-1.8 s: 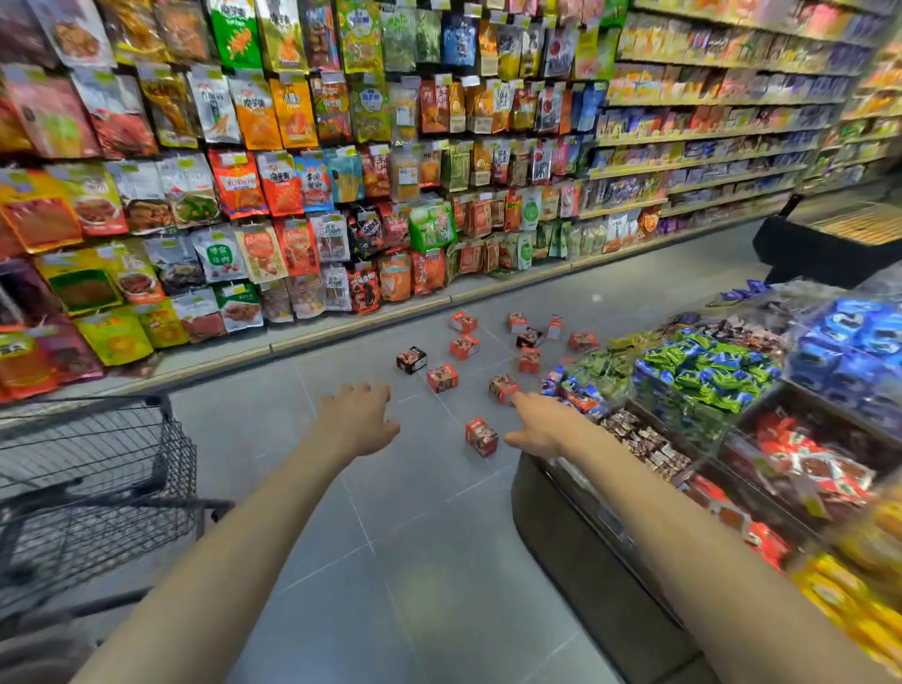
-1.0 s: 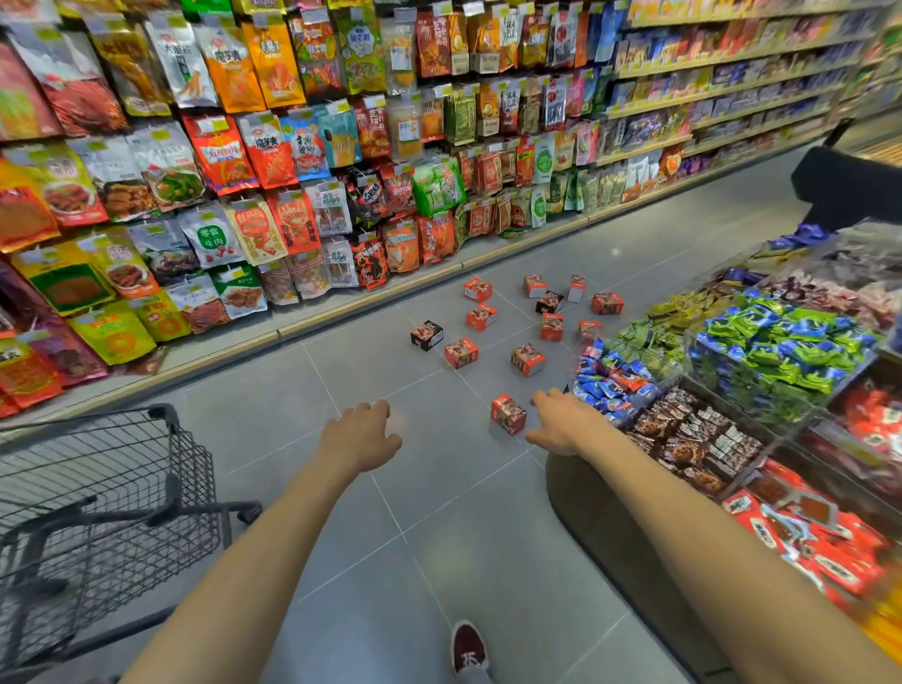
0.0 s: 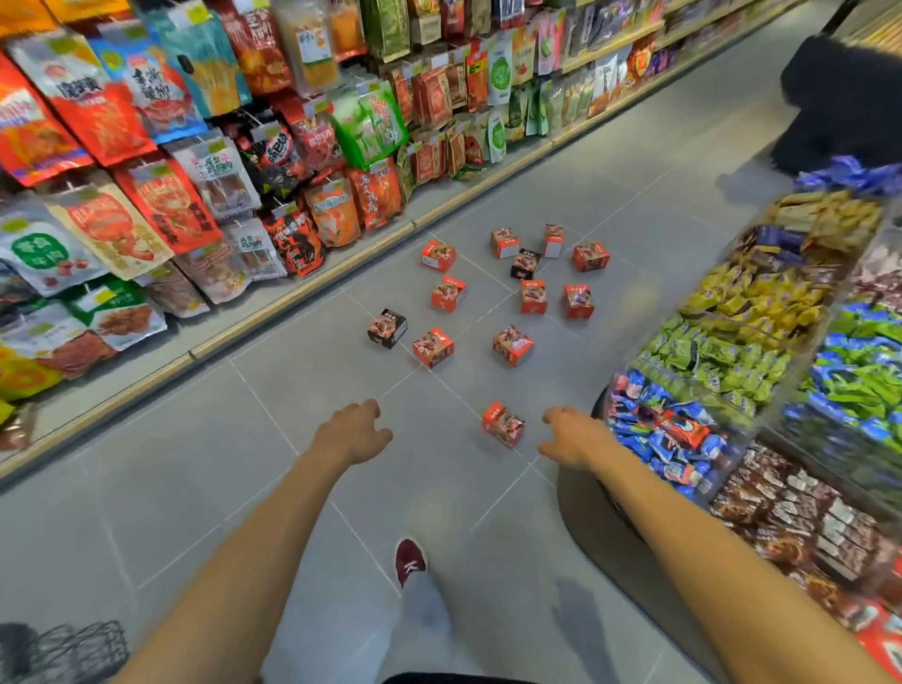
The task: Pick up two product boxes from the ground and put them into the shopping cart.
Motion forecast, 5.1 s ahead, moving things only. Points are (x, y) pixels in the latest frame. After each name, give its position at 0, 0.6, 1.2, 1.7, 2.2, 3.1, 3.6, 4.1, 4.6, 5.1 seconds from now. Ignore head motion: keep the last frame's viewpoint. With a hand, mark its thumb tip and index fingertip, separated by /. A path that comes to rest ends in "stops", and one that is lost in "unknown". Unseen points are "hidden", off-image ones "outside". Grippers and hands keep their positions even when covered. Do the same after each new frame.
red product box: (503, 424) (503, 424) (503, 424) (503, 424) (497, 420) (493, 392) (467, 271) (408, 173) (279, 198) (89, 327)
red product box: (433, 347) (433, 347) (433, 347) (433, 347) (436, 347) (444, 340) (412, 254) (323, 213) (192, 310) (10, 525)
left hand: (385, 430)/(372, 414) (393, 323)/(388, 316) (433, 286)/(431, 282) (438, 323)/(436, 313) (437, 346)/(432, 330) (447, 343)/(437, 322) (415, 253)/(396, 229) (340, 188)/(292, 191) (209, 276)/(140, 304) (12, 473)/outside
right hand: (538, 441)/(548, 419) (493, 348)/(517, 341) (506, 331)/(518, 328) (488, 380)/(505, 371) (490, 421)/(509, 403) (478, 391)/(501, 384) (449, 265)/(482, 262) (388, 175)/(418, 164) (273, 210)/(281, 188) (87, 349)/(75, 304)

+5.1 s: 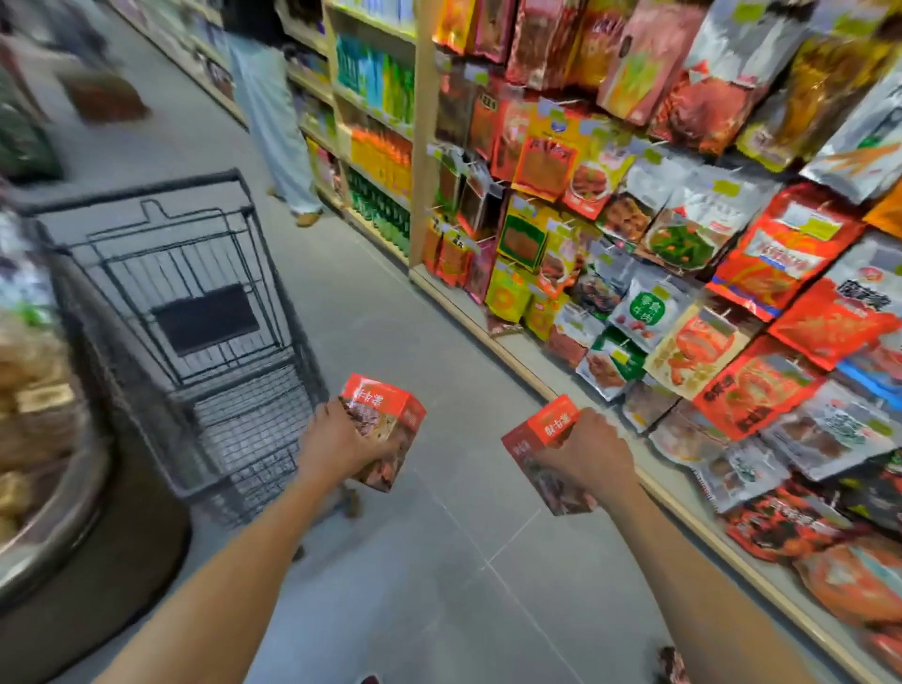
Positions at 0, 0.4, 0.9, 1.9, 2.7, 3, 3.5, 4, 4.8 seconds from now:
red product box: (550, 454) (399, 378) (258, 327) (187, 356) (180, 378) stops
red product box: (381, 429) (235, 398) (142, 378) (180, 363) (202, 397) (209, 394) (206, 356) (202, 335) (205, 349)
left hand: (404, 441)/(344, 407) (275, 412)/(215, 397) (182, 388)/(111, 403) (223, 384)/(178, 400) (237, 405)/(191, 434) (241, 403)/(197, 426) (235, 378)/(192, 379) (216, 354)/(172, 345) (119, 369)/(117, 372)
right hand: (525, 459)/(575, 429) (369, 386)/(413, 355) (233, 334)/(271, 302) (167, 364)/(207, 350) (174, 408)/(200, 390) (192, 399)/(217, 392) (203, 367)/(241, 385) (217, 348)/(232, 354) (197, 370)/(237, 350)

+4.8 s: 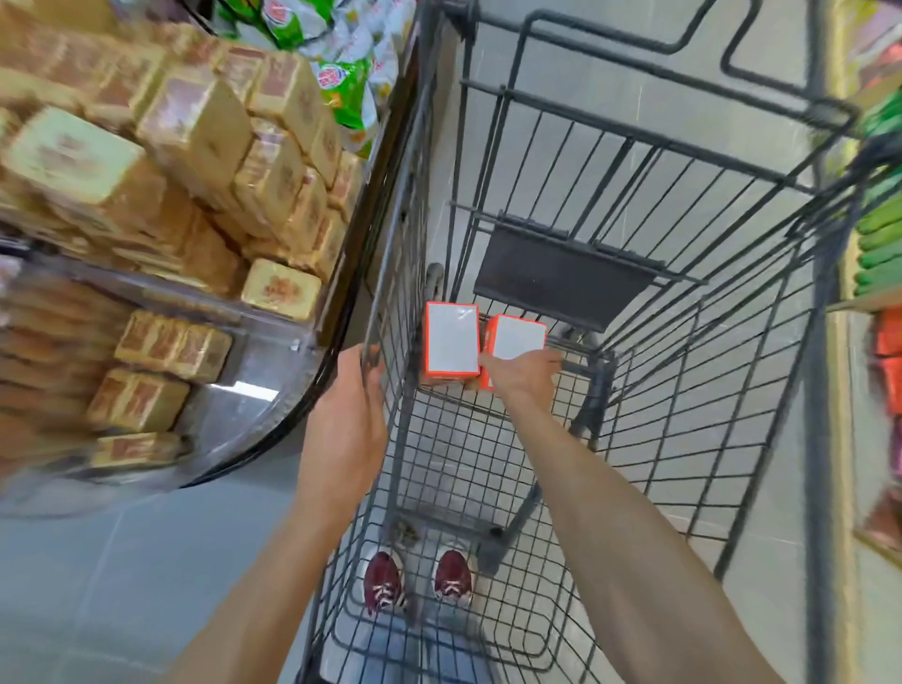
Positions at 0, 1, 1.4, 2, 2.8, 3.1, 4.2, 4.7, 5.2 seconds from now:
red product box: (514, 348) (498, 351) (488, 357) stops
left hand: (377, 372)/(375, 356) (379, 381)/(377, 363) (413, 413)/(401, 352) outside unknown
right hand: (478, 356)/(547, 357) (521, 363)/(551, 363) (662, 476)/(701, 444) unknown

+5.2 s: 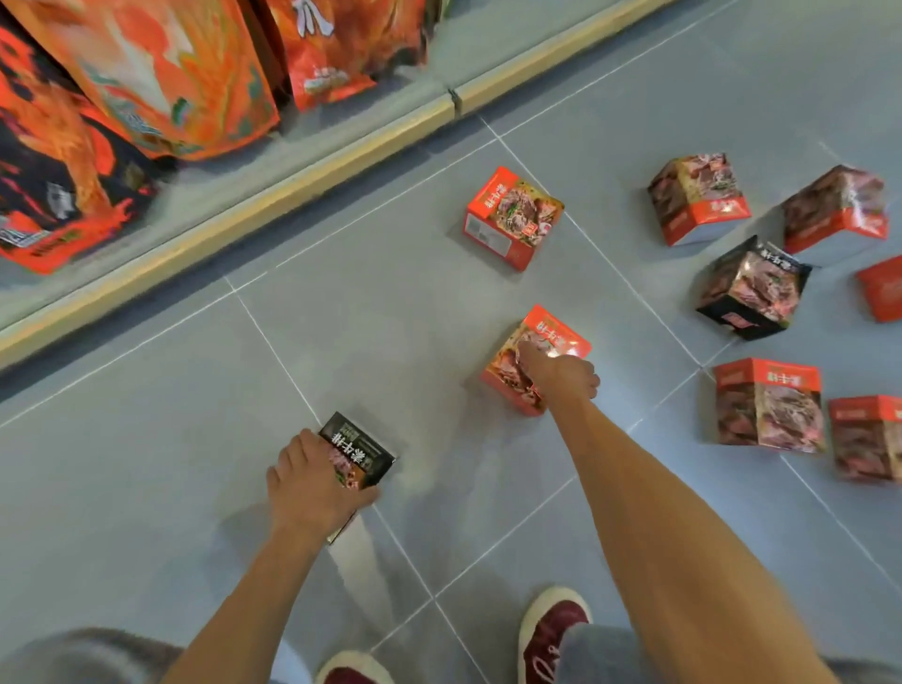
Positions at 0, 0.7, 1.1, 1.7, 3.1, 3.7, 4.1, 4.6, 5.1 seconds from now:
black product box: (350, 463) (348, 461) (319, 455) hidden hidden hidden hidden hidden hidden
left hand: (386, 488)/(309, 436) (386, 499)/(322, 449) (369, 480)/(269, 424) unknown
right hand: (525, 340)/(573, 369) (509, 339)/(578, 367) (500, 317)/(604, 331) unknown

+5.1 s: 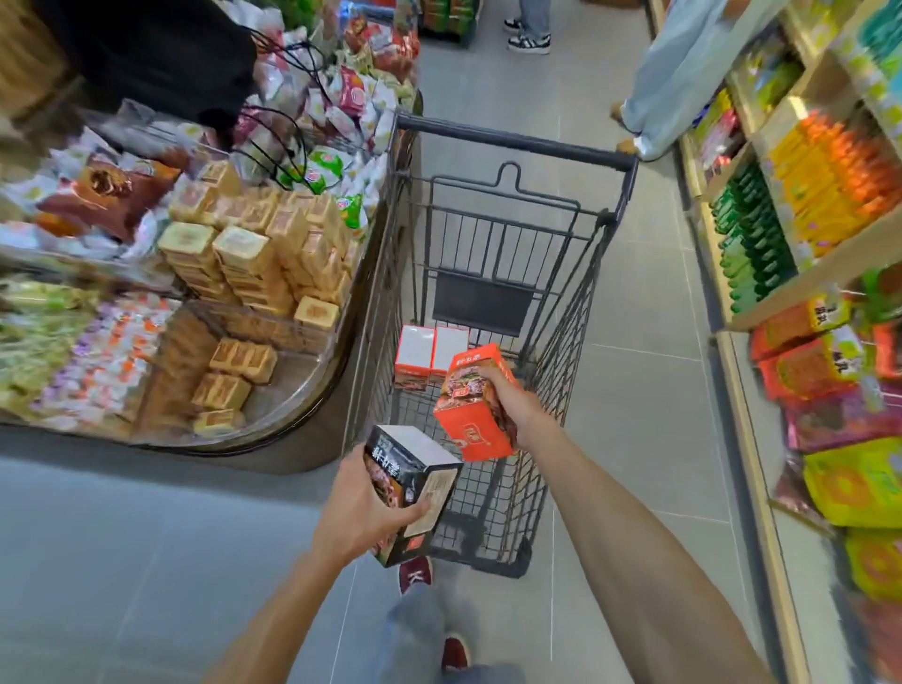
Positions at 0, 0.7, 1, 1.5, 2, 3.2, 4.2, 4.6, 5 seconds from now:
black product box: (410, 489) (420, 454) (420, 457) (421, 446) (421, 441) (459, 395) (447, 402) (447, 402) hidden
red product box: (478, 403) (419, 405) (409, 403) (412, 388) (413, 378) (413, 378) (413, 378) (413, 378) hidden
left hand: (433, 507)/(387, 450) (443, 482)/(398, 425) (441, 481)/(395, 430) (444, 473)/(397, 419) (441, 466)/(396, 417) (364, 380)/(354, 351) (387, 388)/(356, 357) (536, 358)/(528, 330) (735, 476)/(745, 437)
right hand: (470, 369)/(485, 394) (427, 383)/(417, 413) (417, 376)/(403, 409) (428, 369)/(417, 406) (409, 397)/(426, 423) (435, 395)/(489, 393) (486, 379)/(501, 380) (655, 401)/(673, 399) outside

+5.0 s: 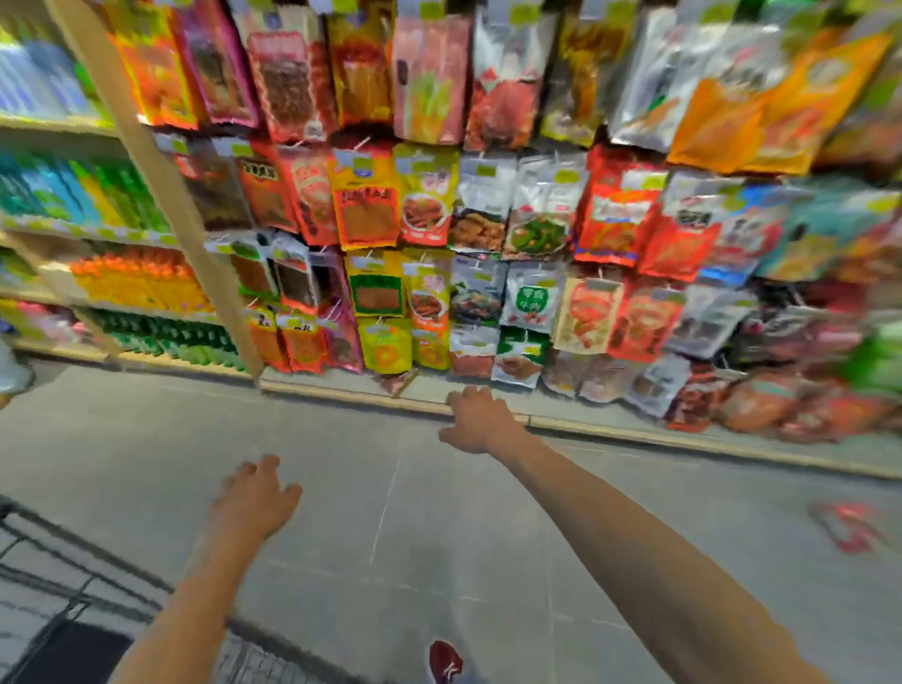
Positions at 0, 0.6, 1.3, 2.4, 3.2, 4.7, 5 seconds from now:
red product box: (847, 526) (847, 526) (847, 526) (847, 526) (847, 526) (895, 547) outside
left hand: (294, 484)/(272, 462) (694, 427)/(676, 392) outside outside outside (897, 566)/outside outside
right hand: (439, 429)/(454, 401) outside outside outside outside outside outside

